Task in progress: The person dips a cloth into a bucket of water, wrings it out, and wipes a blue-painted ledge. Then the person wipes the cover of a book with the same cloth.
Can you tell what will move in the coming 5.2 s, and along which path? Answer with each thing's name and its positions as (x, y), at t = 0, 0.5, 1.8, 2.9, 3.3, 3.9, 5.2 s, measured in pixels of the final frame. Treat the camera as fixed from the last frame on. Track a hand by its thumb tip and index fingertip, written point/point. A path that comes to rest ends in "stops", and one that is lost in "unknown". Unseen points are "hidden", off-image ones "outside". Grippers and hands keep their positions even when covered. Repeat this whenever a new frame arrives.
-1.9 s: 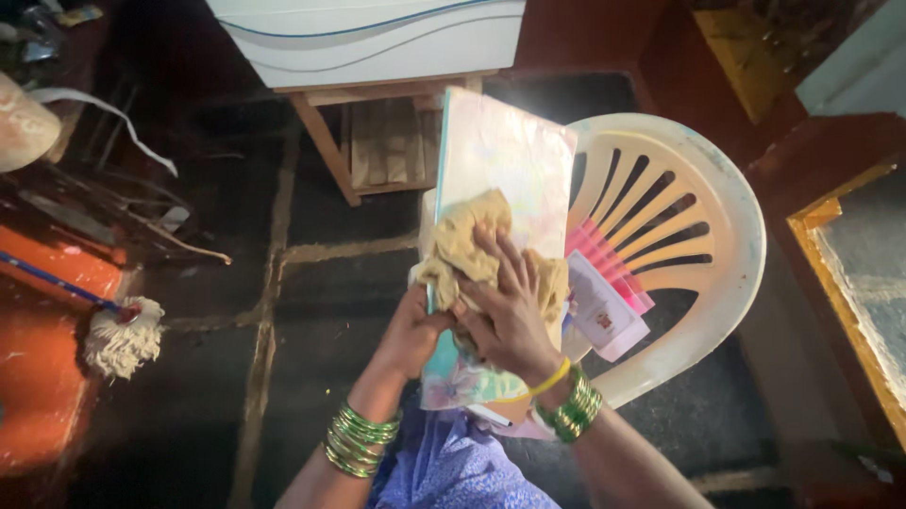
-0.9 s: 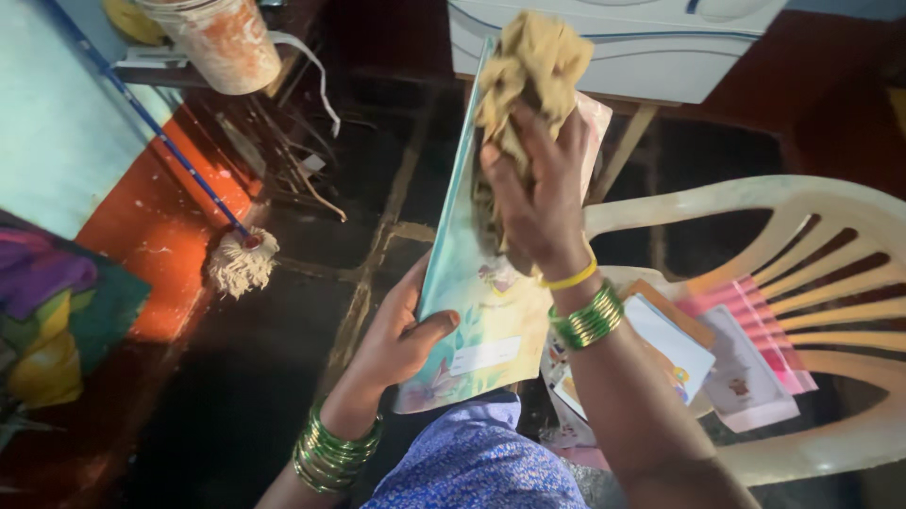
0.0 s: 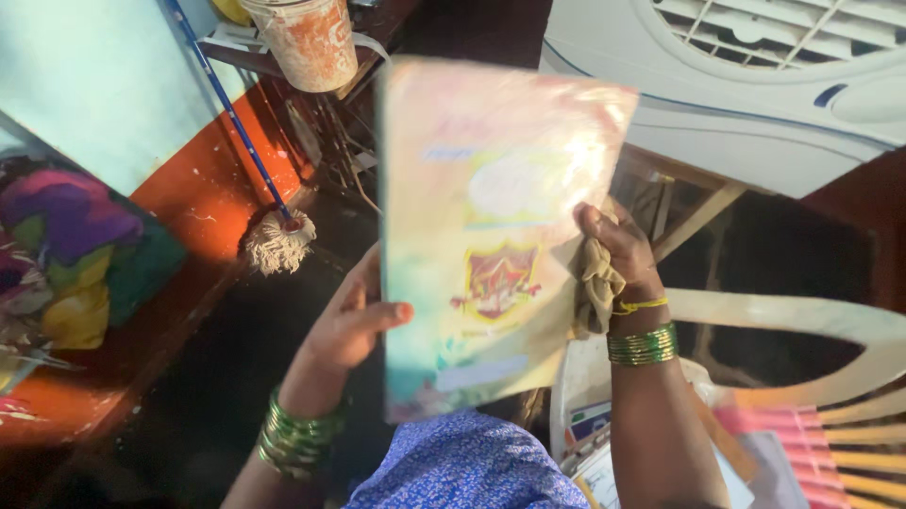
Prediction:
school notebook with pastel front and teal back: (495, 233) (503, 212) (424, 185) (423, 140) (416, 113) (398, 115) (436, 91)
tan cleaning cloth: (597, 280) (677, 197) (471, 41) outside (414, 23) outside (553, 156)
left hand: (414, 305)/(425, 246) (469, 254)/(475, 220) (402, 235)/(410, 175) (412, 199)/(410, 126) (397, 182)/(390, 115) (393, 189)/(393, 124) (374, 150)/(374, 75)
right hand: (589, 205)/(572, 188) (775, 182)/(714, 150) (416, 115)/(435, 32) (445, 66)/outside (381, 141)/(365, 61) (439, 11)/outside (534, 127)/(527, 102)

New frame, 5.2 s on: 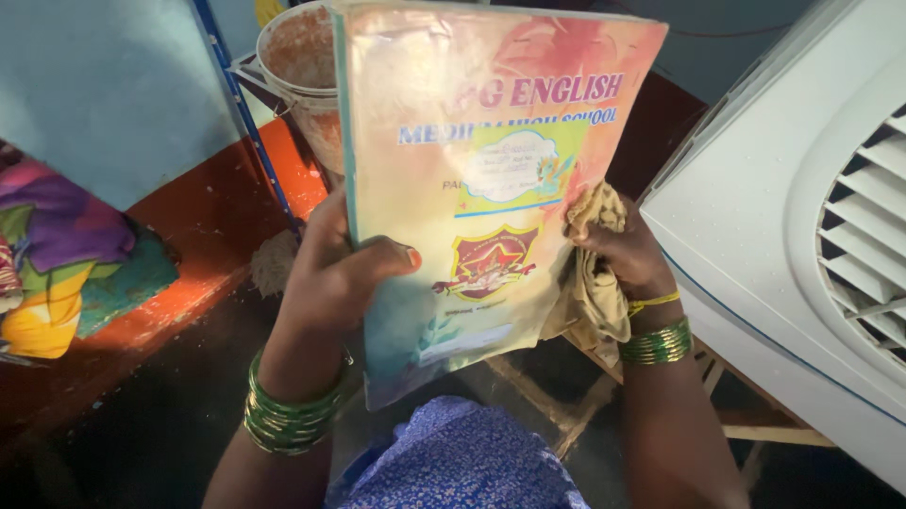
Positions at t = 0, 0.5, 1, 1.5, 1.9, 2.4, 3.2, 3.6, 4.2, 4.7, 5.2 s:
school notebook with pastel front and teal back: (481, 191) (493, 182) (521, 181) (523, 178) (522, 177) (518, 175) (399, 170) (384, 182) (431, 194) (419, 194) (415, 193)
tan cleaning cloth: (595, 262) (591, 285) (615, 279) (612, 275) (612, 274) (612, 272) (514, 245) (576, 212) (487, 116) (474, 123) (477, 125)
left hand: (405, 260)/(419, 184) (409, 225)/(421, 148) (438, 188)/(426, 97) (434, 199)/(388, 98) (439, 198)/(378, 97) (443, 205)/(375, 101) (461, 195)/(404, 150) (408, 225)/(383, 157) (434, 267)/(437, 164) (426, 273)/(437, 176) (415, 277)/(423, 180)
right hand: (579, 231)/(575, 202) (575, 252)/(572, 233) (608, 237)/(605, 215) (607, 231)/(603, 211) (603, 230)/(599, 209) (600, 227)/(596, 206) (481, 283)/(473, 239) (579, 193)/(616, 165) (472, 143)/(484, 71) (485, 151)/(473, 87) (472, 157)/(459, 103)

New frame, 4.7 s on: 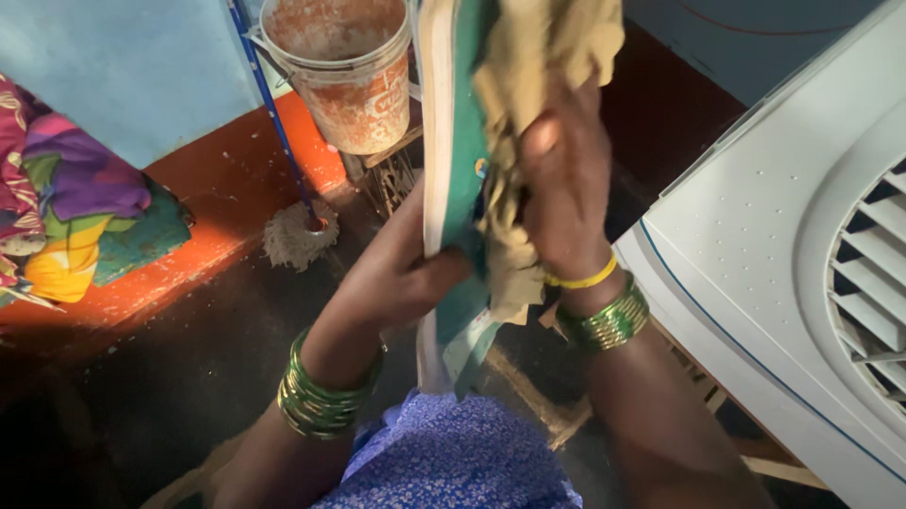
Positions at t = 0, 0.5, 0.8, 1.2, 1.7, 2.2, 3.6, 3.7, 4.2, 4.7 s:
school notebook with pastel front and teal back: (460, 177) (455, 175) (441, 175) (448, 172) (421, 177) (434, 160) (330, 105) (320, 99) (347, 110) (413, 166)
tan cleaning cloth: (531, 106) (533, 109) (528, 115) (525, 125) (497, 88) (558, 173) (488, 202) (473, 194) (538, 227) (425, 111)
left hand: (457, 260)/(481, 159) (446, 263)/(466, 162) (437, 261)/(456, 175) (446, 264)/(462, 166) (440, 251)/(450, 162) (404, 258)/(413, 212) (454, 156)/(361, 109) (424, 148)/(382, 116) (362, 185)/(334, 122) (414, 227)/(421, 173)
right hand: (541, 138)/(532, 67) (525, 143)/(515, 84) (503, 157)/(495, 97) (531, 125)/(542, 58) (469, 179)/(471, 100) (596, 72)/(602, 14) (452, 227)/(459, 186) (450, 238)/(445, 192) (540, 209)/(556, 174) (438, 220)/(429, 159)

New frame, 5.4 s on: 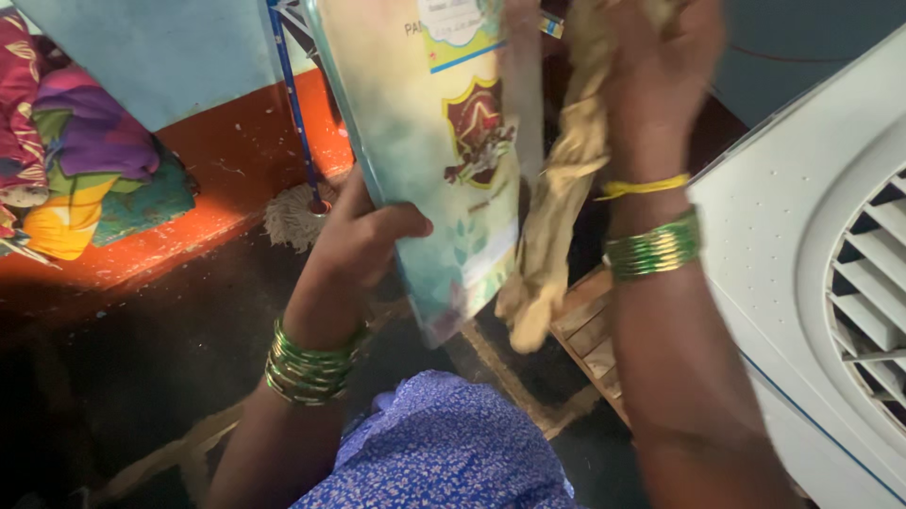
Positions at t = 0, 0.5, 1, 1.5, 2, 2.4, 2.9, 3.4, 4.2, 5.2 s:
school notebook with pastel front and teal back: (432, 134) (470, 184) (442, 182) (484, 189) (455, 156) (488, 175) (472, 193) (457, 192) (429, 182) (413, 175)
tan cleaning cloth: (566, 170) (598, 92) (520, 168) (442, 82) (506, 138) (363, 76) (442, 89) (474, 129) (390, 104) (462, 144)
left hand: (417, 225)/(432, 154) (448, 243)/(460, 180) (425, 226)/(445, 169) (458, 253)/(477, 195) (433, 246)/(458, 176) (444, 243)/(455, 177) (441, 255)/(465, 189) (424, 257)/(451, 187) (406, 242)/(415, 176) (401, 244)/(413, 161)
right hand: (608, 5)/outside (649, 1)/outside (496, 176)/(505, 103) (484, 91)/(444, 27) (510, 69)/outside (409, 135)/(371, 63) (413, 87)/outside (450, 98)/outside (405, 109)/(385, 19) (427, 72)/outside

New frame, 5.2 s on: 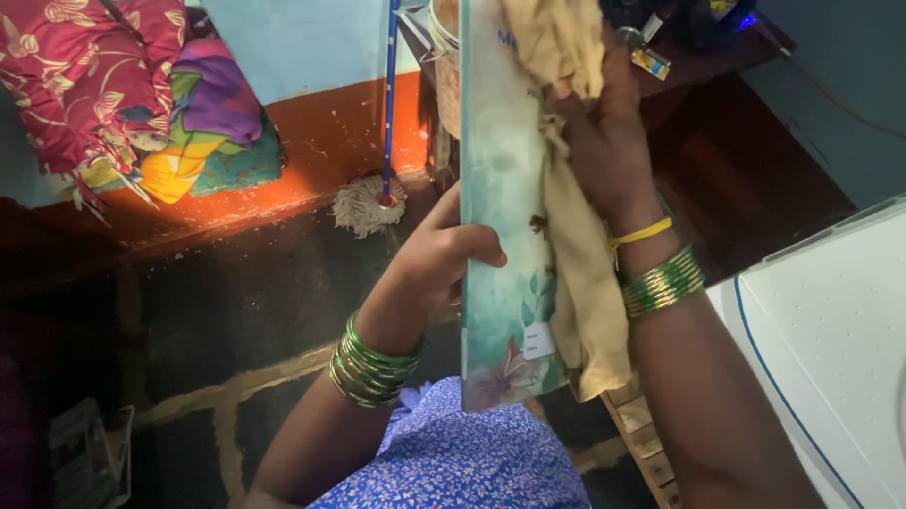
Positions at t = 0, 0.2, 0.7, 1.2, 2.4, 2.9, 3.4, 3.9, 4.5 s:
school notebook with pastel front and teal back: (521, 191) (519, 183) (519, 175) (503, 161) (478, 99) (343, 118) (389, 169) (433, 214) (439, 224)
tan cleaning cloth: (573, 170) (593, 176) (627, 222) (608, 289) (560, 182) (484, 226) (622, 138) (392, 133) (402, 102)
left hand: (494, 255)/(522, 177) (493, 258)/(528, 173) (475, 245)/(513, 177) (440, 208)/(459, 135) (490, 162)/(424, 107) (420, 167)/(437, 158) (425, 214)/(416, 180) (424, 206)/(437, 175) (432, 248)/(443, 193)
right hand: (558, 94)/(597, 27) (575, 89)/(601, 30) (614, 111)/(603, 67) (598, 157)/(557, 147) (521, 183)/(533, 143) (487, 263)/(472, 204) (659, 13)/outside (419, 216)/(408, 122) (380, 172)/(398, 59)

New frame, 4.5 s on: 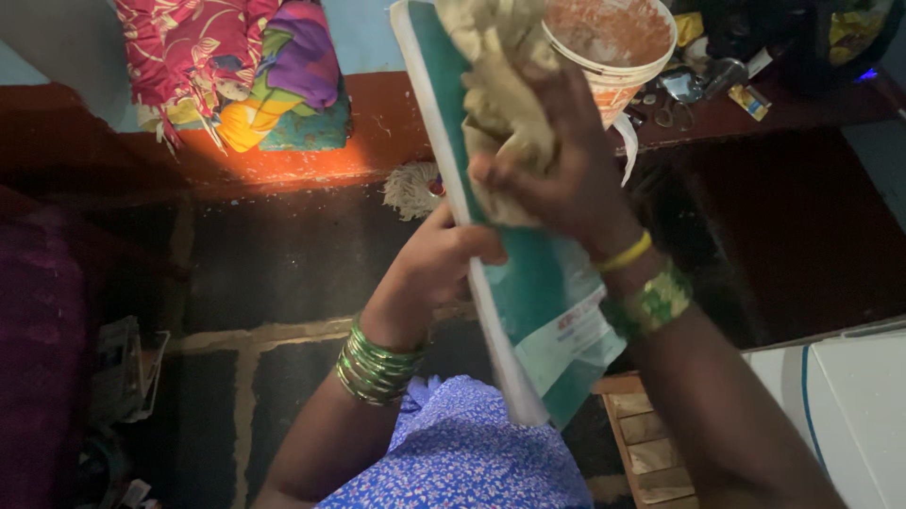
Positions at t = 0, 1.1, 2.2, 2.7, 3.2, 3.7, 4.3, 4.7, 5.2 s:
school notebook with pastel front and teal back: (510, 226) (479, 186) (425, 148) (418, 163) (420, 133) (524, 127) (459, 96) (460, 91) (550, 105)
tan cleaning cloth: (507, 99) (518, 107) (462, 145) (482, 223) (549, 196) (710, 113) (690, 175) (775, 158) (474, 140)
left hand: (498, 248)/(519, 196) (458, 221)/(470, 169) (427, 175)/(425, 128) (406, 172)/(422, 168) (385, 105)/(423, 120) (435, 189)/(465, 170) (407, 167)/(401, 126) (421, 161)/(419, 118) (472, 205)/(475, 128)
right hand: (471, 165)/(512, 57) (496, 159)/(521, 83) (468, 232)/(466, 152) (498, 359)/(492, 234) (570, 271)/(579, 225) (669, 193)/(712, 143) (689, 179)/(729, 139) (746, 198)/(833, 144) (434, 232)/(446, 152)

